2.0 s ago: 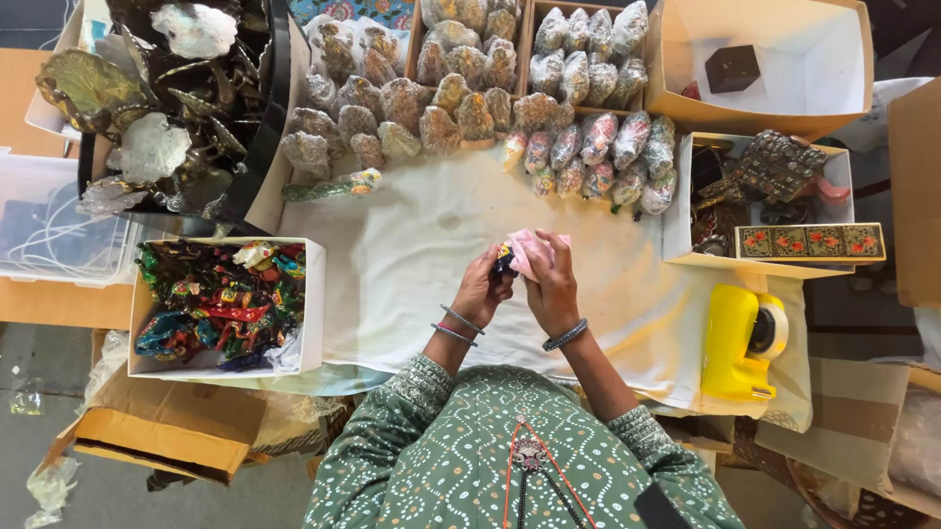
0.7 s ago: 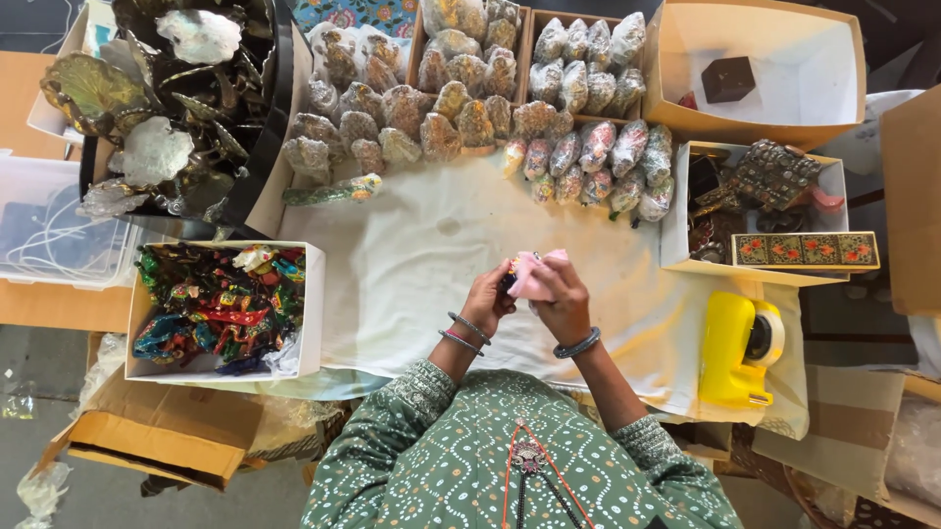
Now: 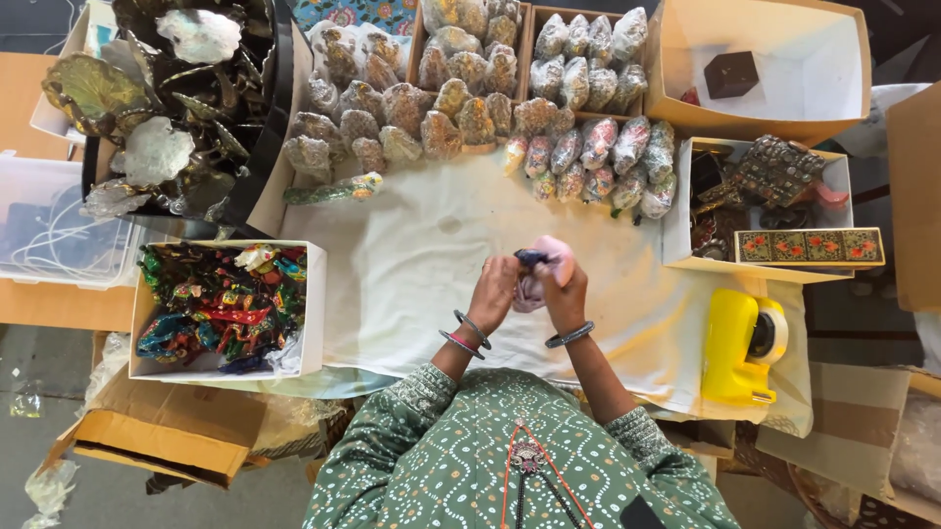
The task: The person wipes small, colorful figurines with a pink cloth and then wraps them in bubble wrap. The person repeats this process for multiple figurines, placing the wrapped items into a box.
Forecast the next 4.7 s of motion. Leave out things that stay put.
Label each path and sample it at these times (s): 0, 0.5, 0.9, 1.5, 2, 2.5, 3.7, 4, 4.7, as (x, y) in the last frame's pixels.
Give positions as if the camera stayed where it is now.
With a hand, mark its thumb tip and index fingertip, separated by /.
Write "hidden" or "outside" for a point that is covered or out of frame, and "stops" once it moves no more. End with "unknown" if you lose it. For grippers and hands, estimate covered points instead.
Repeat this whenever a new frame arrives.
small dark painted elephant figurine: (528, 259) (520, 264) (521, 268) (505, 249) (505, 255) (500, 259) (503, 259) (506, 258) (494, 260)
pink cloth: (547, 267) (570, 261) (557, 264) (572, 270) (565, 258) (515, 247) (521, 238) (527, 260) (506, 251)
left hand: (515, 264)/(513, 275) (527, 273)/(516, 251) (535, 276)/(527, 255) (508, 257)/(502, 242) (502, 267)/(500, 244) (510, 267)/(503, 252) (508, 268)/(501, 251) (510, 268)/(501, 251) (501, 267)/(482, 238)
right hand: (540, 264)/(545, 253) (574, 249)/(570, 243) (547, 251)/(549, 258) (565, 274)/(584, 247) (555, 263)/(570, 245) (509, 254)/(518, 239) (511, 236)/(521, 227) (520, 262)/(533, 250) (500, 267)/(508, 239)

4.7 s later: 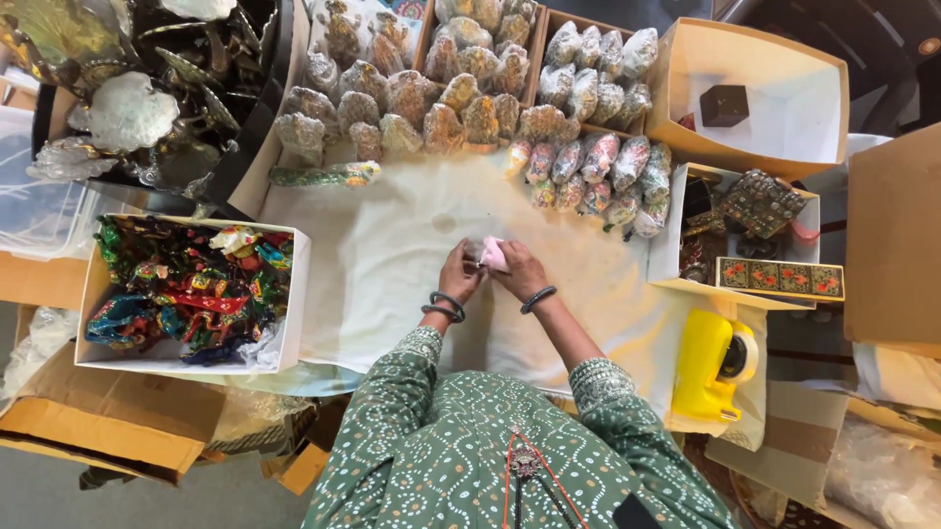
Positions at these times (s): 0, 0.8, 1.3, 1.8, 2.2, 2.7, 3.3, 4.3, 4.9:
small dark painted elephant figurine: (478, 262) (477, 266) (489, 262) (487, 269) (494, 278) (478, 276) (473, 276) (470, 251) (474, 269)
pink cloth: (494, 254) (508, 271) (508, 254) (505, 259) (507, 261) (502, 267) (524, 265) (486, 289) (504, 271)
left hand: (485, 269)/(467, 238) (461, 243)/(486, 246) (476, 246)/(485, 241) (479, 249)/(474, 258) (489, 258)/(485, 266) (466, 244)/(480, 271) (457, 236)/(484, 269) (465, 243)/(472, 245) (467, 244)/(477, 254)
right hand: (486, 270)/(496, 242) (507, 265)/(514, 265) (502, 252)/(507, 246) (495, 265)/(499, 254) (500, 259)/(499, 249) (491, 275)/(503, 262) (510, 269)/(517, 250) (490, 304)/(476, 277) (486, 279)/(498, 262)

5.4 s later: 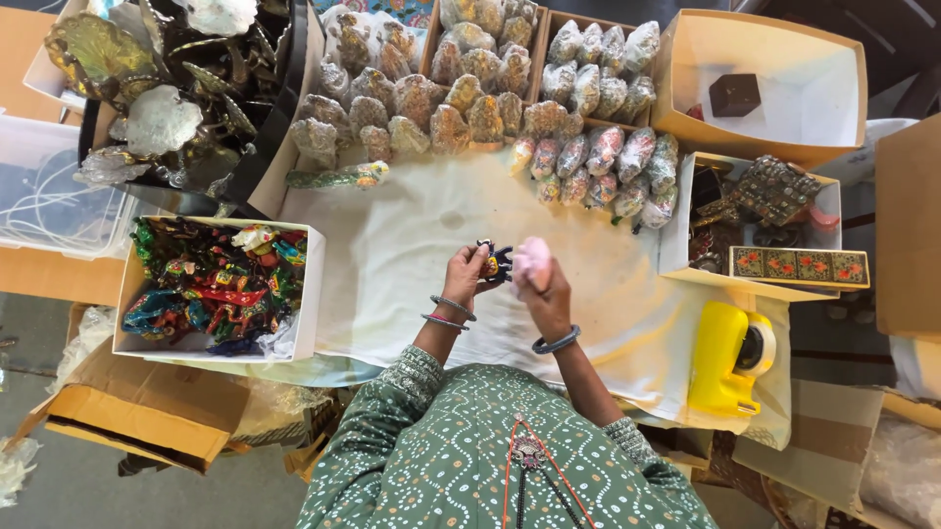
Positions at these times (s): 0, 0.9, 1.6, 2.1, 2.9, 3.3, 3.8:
pink cloth: (532, 263) (525, 271) (508, 299) (535, 259) (534, 267) (526, 240) (544, 263)
left hand: (485, 246)/(491, 249) (482, 249)/(485, 260) (483, 251)/(482, 254) (497, 254)/(507, 262) (495, 250)/(490, 264) (514, 264)/(497, 270) (482, 245)/(495, 256)
right hand: (517, 272)/(529, 249) (505, 288)/(526, 254) (496, 310)/(499, 292) (511, 266)/(528, 247) (521, 269)/(534, 248) (520, 244)/(526, 227) (536, 265)/(544, 250)

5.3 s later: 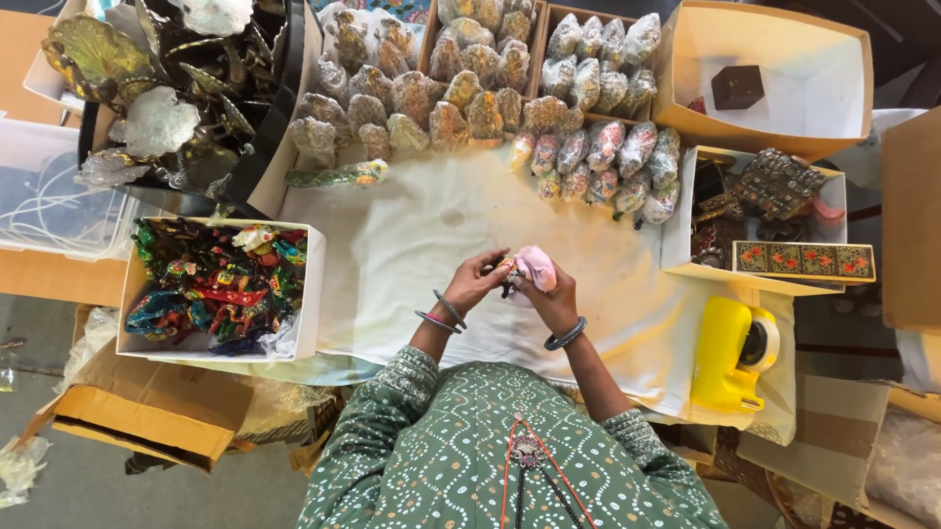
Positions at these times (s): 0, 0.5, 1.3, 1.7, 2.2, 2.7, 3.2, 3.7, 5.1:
small dark painted elephant figurine: (512, 276) (504, 262) (496, 234) stops
pink cloth: (535, 267) (564, 275) (578, 291) (571, 285) (572, 284) (593, 275) (593, 283) stops
piece of bubble wrap: (279, 339) (279, 339) (279, 339) (279, 339) (255, 334) (233, 289) (423, 273) (471, 284) (489, 279)
left hand: (508, 268)/(511, 251) (505, 273)/(500, 250) (455, 250)/(449, 219) (460, 351)/(462, 326) (276, 322)/(259, 320) (241, 302)/(246, 308) (412, 279)/(422, 281) (416, 261)/(434, 254) (473, 273)/(480, 255)
right hand: (516, 278)/(527, 254) (548, 275)/(564, 266) (569, 292)/(582, 279) (564, 284)/(578, 271) (563, 285)/(581, 272) (574, 274)/(609, 263) (482, 287)/(479, 263) (508, 281)/(502, 271) (526, 290)/(529, 285)

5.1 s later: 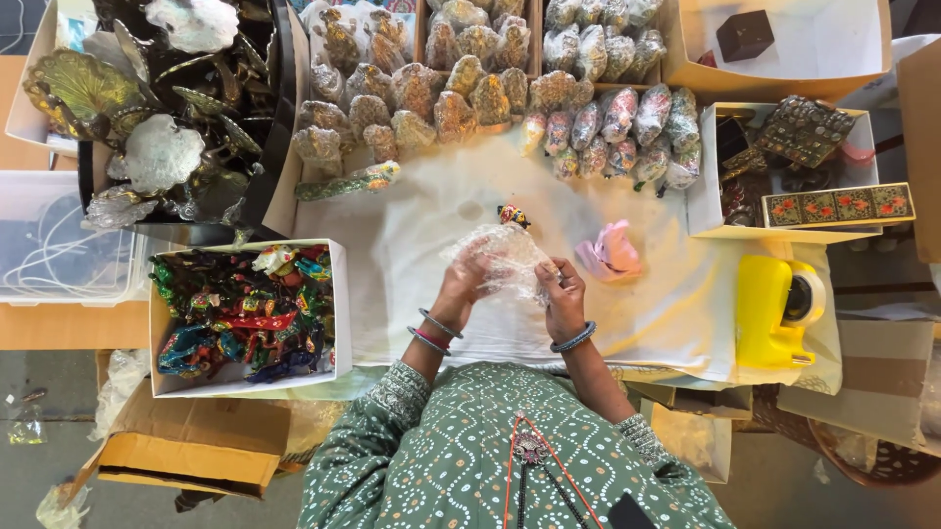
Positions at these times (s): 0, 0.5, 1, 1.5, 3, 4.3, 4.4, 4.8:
small dark painted elephant figurine: (513, 216) (513, 216) (513, 216) (513, 216) (525, 218) (523, 243) stops
piece of bubble wrap: (503, 262) (499, 267) (507, 273) (511, 267) (506, 204) (524, 242) stops
left hand: (484, 258)/(489, 239) (480, 250)/(488, 251) (488, 261)/(485, 270) (498, 292)/(494, 273) (511, 227)/(526, 201) (495, 226)/(506, 230) (473, 218)/(492, 219) (517, 257)/(526, 228)
right hand: (540, 268)/(543, 263) (554, 262)/(552, 265) (539, 254)/(534, 265) (545, 256)/(541, 267) (525, 229)/(529, 208) (529, 249)/(526, 240) (539, 247)/(533, 245) (544, 250)/(525, 246)

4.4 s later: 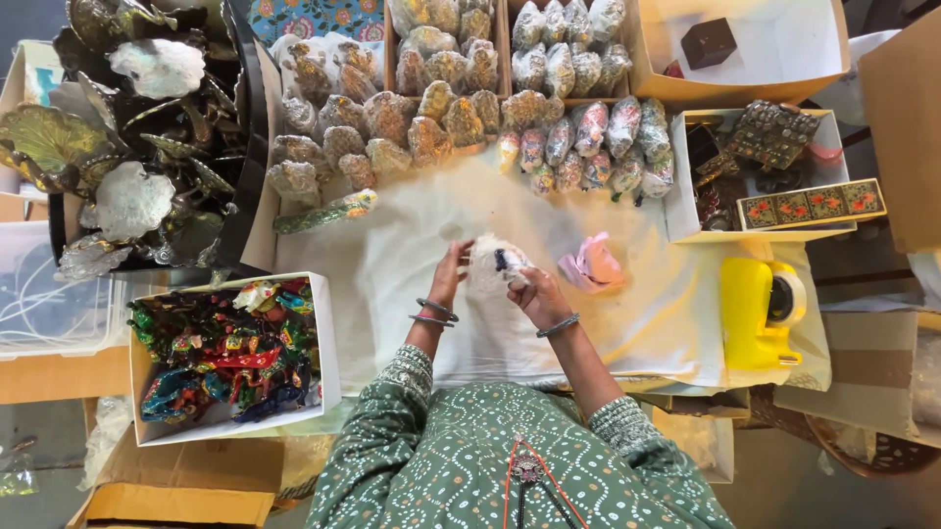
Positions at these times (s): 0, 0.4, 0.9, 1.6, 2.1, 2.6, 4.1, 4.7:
small dark painted elephant figurine: (504, 262) (503, 267) (490, 271) (484, 283) (497, 284) (494, 290) (485, 281) (481, 281)
piece of bubble wrap: (497, 263) (502, 260) (496, 264) (486, 281) (496, 283) (496, 292) (491, 283) (485, 283)
left hand: (455, 242)/(475, 241) (499, 281)/(507, 250) (488, 278)/(500, 266) (480, 272)/(500, 267) (496, 285)/(508, 268) (496, 285)/(505, 272) (476, 272)/(488, 266) (481, 274)/(487, 259)
right hand: (522, 269)/(515, 266) (526, 272)/(506, 268) (530, 278)/(524, 286) (502, 289)/(501, 277) (506, 291)/(508, 247) (507, 289)/(502, 284) (520, 278)/(520, 259) (504, 291)/(499, 264)

